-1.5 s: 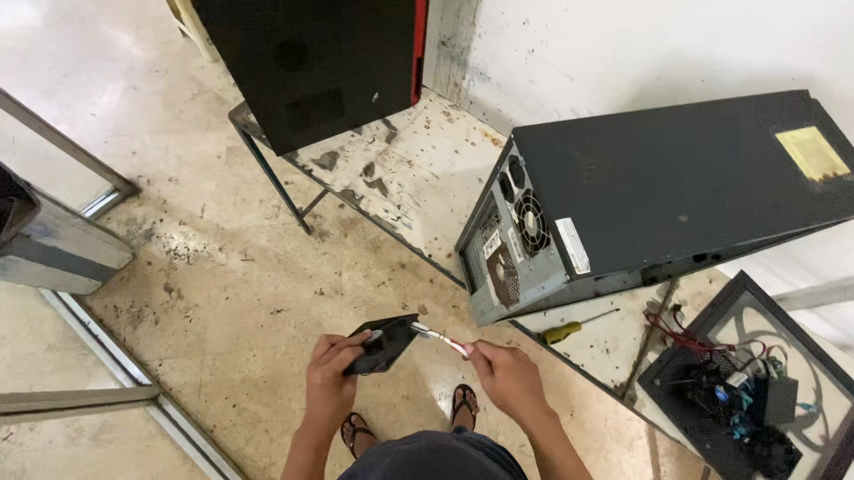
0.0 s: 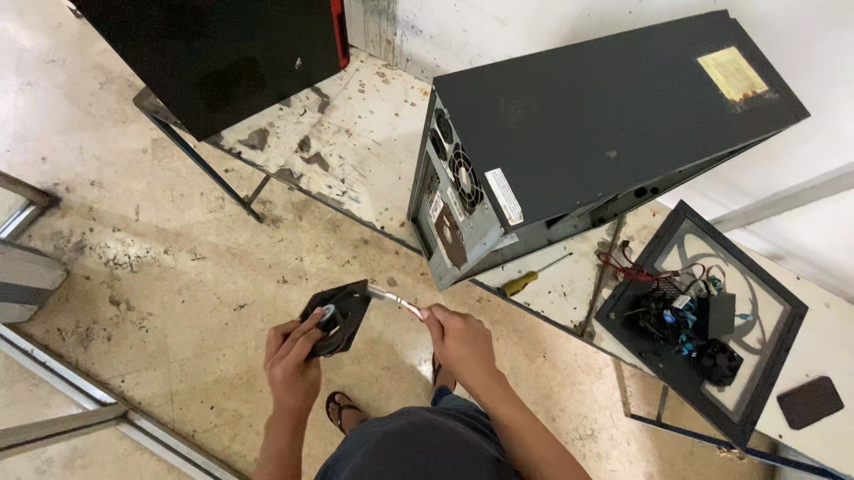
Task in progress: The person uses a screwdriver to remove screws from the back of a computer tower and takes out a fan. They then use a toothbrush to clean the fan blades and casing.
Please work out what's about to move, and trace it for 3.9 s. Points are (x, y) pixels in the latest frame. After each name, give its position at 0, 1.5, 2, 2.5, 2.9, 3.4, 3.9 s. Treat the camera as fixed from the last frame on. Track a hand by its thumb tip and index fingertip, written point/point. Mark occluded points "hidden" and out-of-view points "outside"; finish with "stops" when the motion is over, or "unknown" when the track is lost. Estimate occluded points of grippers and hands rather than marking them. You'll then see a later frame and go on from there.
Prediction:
black square computer fan: (335, 319) (326, 325) (330, 324) (332, 317) (325, 302) (322, 306) (288, 348)
red and white toothbrush: (411, 309) (378, 331) (383, 329) (371, 342) (384, 337) (413, 324) (388, 357)
left hand: (306, 339)/(321, 332) (314, 335)/(307, 318) (311, 332)/(305, 318) (299, 325)/(304, 313) (287, 324)/(282, 316) (296, 327)/(287, 300) (265, 330)/(305, 322)
right hand: (424, 322)/(420, 328) (395, 340)/(395, 343) (403, 342)/(401, 346) (396, 347)/(390, 348) (406, 347)/(399, 348) (433, 337)/(425, 331) (410, 362)/(399, 359)

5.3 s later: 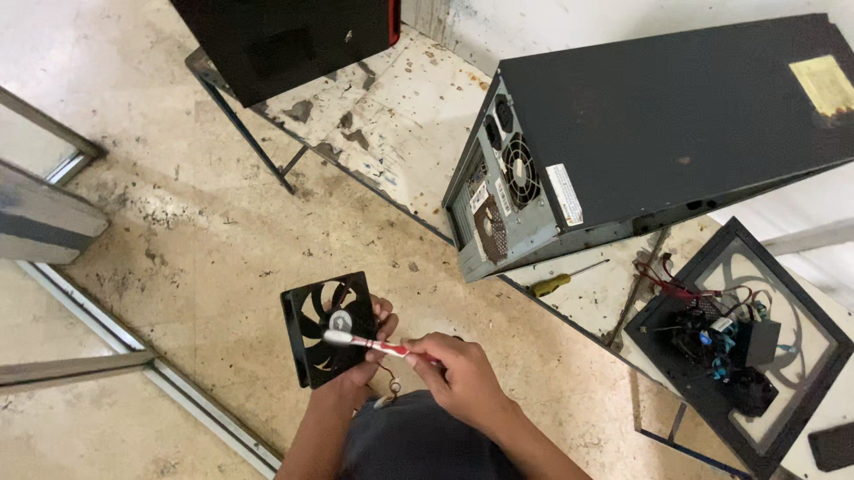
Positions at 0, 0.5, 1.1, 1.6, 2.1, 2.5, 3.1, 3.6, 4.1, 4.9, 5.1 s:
black square computer fan: (331, 328) (318, 328) (355, 325) (354, 323) (361, 316) (366, 316) (370, 298) (382, 301) (398, 306) (357, 303) (375, 314)
red and white toothbrush: (382, 347) (378, 351) (398, 302) (408, 304) (421, 303) (425, 295) (449, 319) (454, 340) (467, 339) (417, 354) (409, 339)
left hand: (333, 302)/(376, 312) (322, 303)/(366, 310) (379, 323)/(396, 336) (354, 314)/(397, 329) (355, 313)/(388, 345) (351, 308)/(394, 326) (340, 296)/(408, 307) (352, 291)/(407, 293) (367, 269)/(432, 257) (294, 283)/(381, 255) (311, 279)/(394, 256)
right hand: (408, 359)/(400, 351) (405, 361)/(402, 359) (421, 312)/(421, 312) (429, 314)/(426, 310) (442, 310)/(437, 306) (451, 303)/(445, 295) (473, 340)/(459, 327) (476, 356)/(469, 349) (489, 354)/(484, 347) (445, 364)/(439, 355) (438, 349)/(431, 341)

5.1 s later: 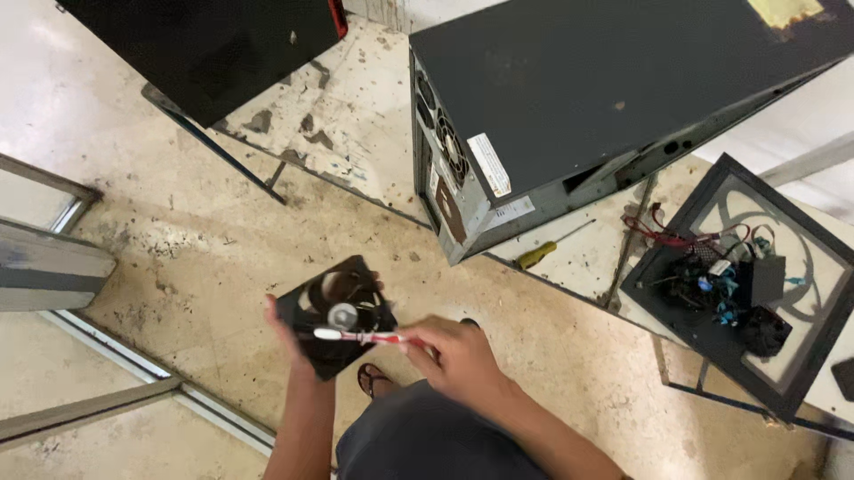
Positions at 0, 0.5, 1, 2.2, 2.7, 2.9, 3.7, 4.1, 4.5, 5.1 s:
black square computer fan: (338, 317) (356, 327) (357, 326) (335, 292) (337, 286) (354, 299) (332, 303) (338, 307) (330, 299) (331, 300)
red and white toothbrush: (374, 337) (374, 300) (391, 283) (405, 292) (413, 311) (386, 329) (406, 318) (396, 345) (445, 307) (442, 298)
left hand: (264, 293)/(351, 257) (299, 278)/(363, 279) (307, 277)/(357, 290) (263, 274)/(349, 243) (267, 270)/(349, 239) (292, 273)/(349, 255) (266, 284)/(323, 262) (276, 285)/(336, 266) (270, 277)/(323, 254) (275, 285)/(322, 263)
right hand: (403, 343)/(397, 336) (406, 295)/(400, 290) (409, 285)/(406, 284) (427, 308)/(422, 306) (440, 317)/(432, 308) (411, 333)/(404, 322) (435, 324)/(425, 318) (431, 342)/(418, 336) (460, 326)/(454, 318) (453, 319)/(449, 312)

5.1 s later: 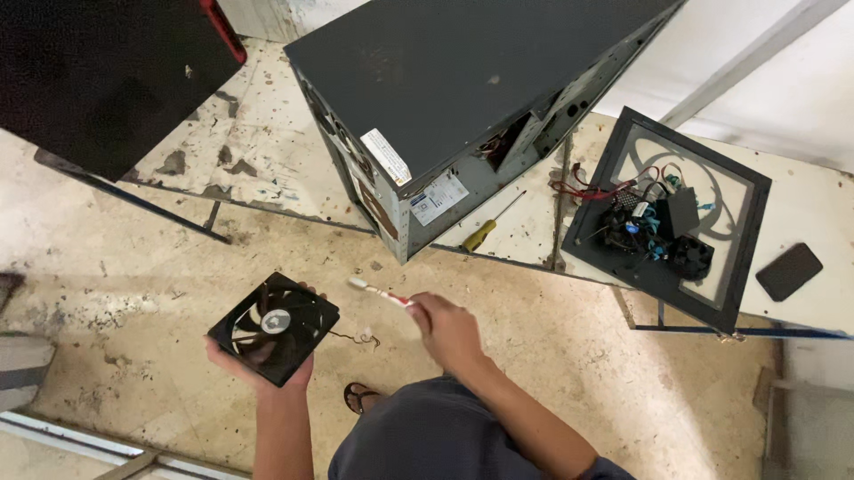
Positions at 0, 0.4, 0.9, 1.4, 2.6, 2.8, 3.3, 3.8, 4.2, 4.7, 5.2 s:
black square computer fan: (274, 328) (270, 329) (270, 332) (300, 327) (273, 330) (277, 331) (254, 332) (242, 359) (247, 374) (292, 336) (286, 341)
red and white toothbrush: (392, 299) (378, 311) (371, 318) (344, 316) (374, 307) (381, 298) (385, 282) (366, 331) (346, 293) (354, 291) (331, 326)
left hand: (206, 327)/(257, 293) (195, 325)/(253, 295) (200, 350)/(250, 313) (239, 336)/(282, 311) (270, 346)/(252, 323) (279, 350)/(258, 320) (254, 359)/(202, 314) (213, 409)/(161, 335) (186, 400)/(197, 312) (219, 350)/(238, 317) (308, 337)/(228, 326)
right hand: (407, 316)/(403, 311) (401, 324)/(400, 324) (389, 326)/(387, 327) (344, 342)/(348, 323) (390, 296)/(397, 301) (395, 290)/(408, 292) (403, 283)/(407, 291) (382, 315)/(395, 323) (364, 319)/(352, 326) (341, 342)/(336, 318) (320, 366)/(321, 342)

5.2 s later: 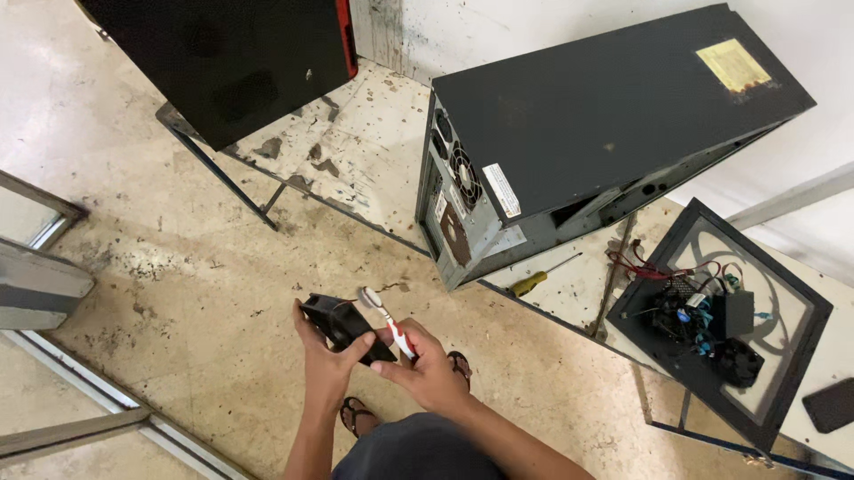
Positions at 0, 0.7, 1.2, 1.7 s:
black square computer fan: (347, 329) (339, 340) (330, 335) (313, 322)
red and white toothbrush: (392, 327) (380, 340) (381, 335) (390, 337)
left hand: (369, 332)/(295, 302) (303, 336)/(328, 293) (290, 332)/(321, 309) (267, 325)/(302, 291)
right hand: (375, 361)/(380, 340) (399, 347)/(391, 345) (397, 346)/(395, 341) (409, 354)/(411, 355)

